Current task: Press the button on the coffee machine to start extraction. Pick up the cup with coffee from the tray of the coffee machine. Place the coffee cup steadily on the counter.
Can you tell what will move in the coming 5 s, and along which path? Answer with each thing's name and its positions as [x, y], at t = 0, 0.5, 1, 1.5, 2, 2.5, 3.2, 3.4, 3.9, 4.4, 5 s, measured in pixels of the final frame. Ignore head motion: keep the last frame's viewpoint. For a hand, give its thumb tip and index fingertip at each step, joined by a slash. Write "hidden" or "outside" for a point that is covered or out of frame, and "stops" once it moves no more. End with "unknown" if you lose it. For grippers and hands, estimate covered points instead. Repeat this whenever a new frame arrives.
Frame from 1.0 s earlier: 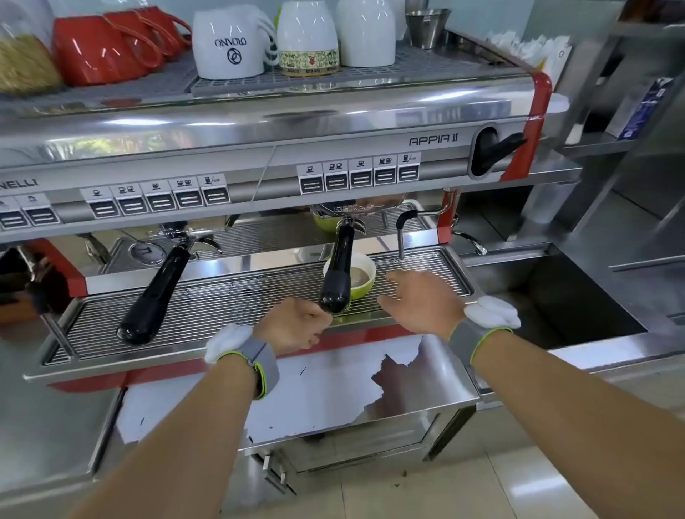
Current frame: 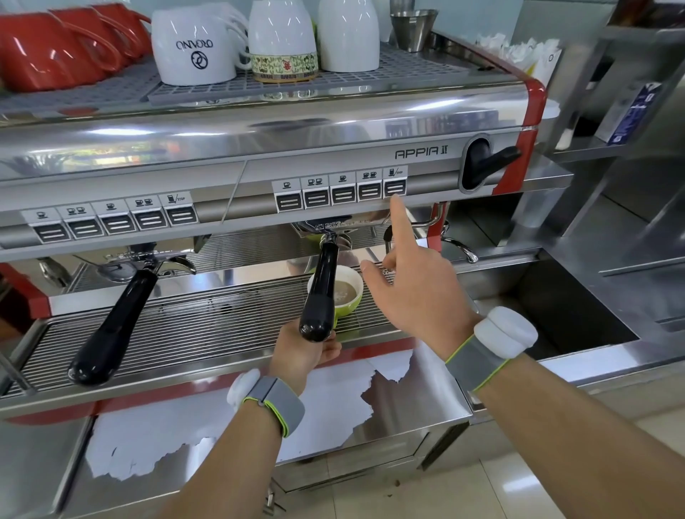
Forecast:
green cup with white interior: [338, 291] [338, 291] [338, 291] [338, 291] [339, 293] [341, 315] [227, 420] [134, 487] outside outside outside
left hand: [327, 327]/[330, 329] [329, 328]/[331, 328] [328, 328]/[330, 326] [330, 332]/[330, 327] [333, 329]/[334, 326] [336, 350]/[347, 356] [229, 467]/[242, 482] outside outside outside outside
right hand: [363, 258]/[396, 190] [371, 256]/[393, 186] [380, 268]/[390, 213] [366, 290]/[364, 288] [361, 294]/[355, 286] [364, 310]/[359, 304] [265, 409]/[255, 399] [184, 466]/[166, 464] outside outside outside

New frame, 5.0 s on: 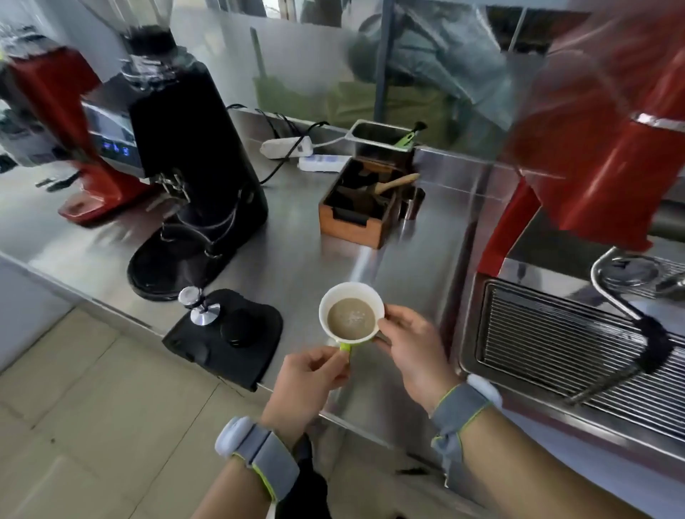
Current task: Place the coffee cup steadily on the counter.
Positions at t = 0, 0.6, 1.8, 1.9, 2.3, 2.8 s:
green cup with white interior: [351, 315] [337, 274] [345, 249] stops
left hand: [346, 352]/[354, 364] [327, 304]/[328, 315] [334, 272]/[333, 274] [334, 271]/[333, 274] [335, 269]/[333, 272] [335, 266]/[334, 270]
right hand: [377, 321]/[374, 309] [358, 288]/[356, 273] [361, 261]/[364, 254] [361, 260]/[364, 254] [361, 257]/[362, 248] [362, 256]/[360, 243]

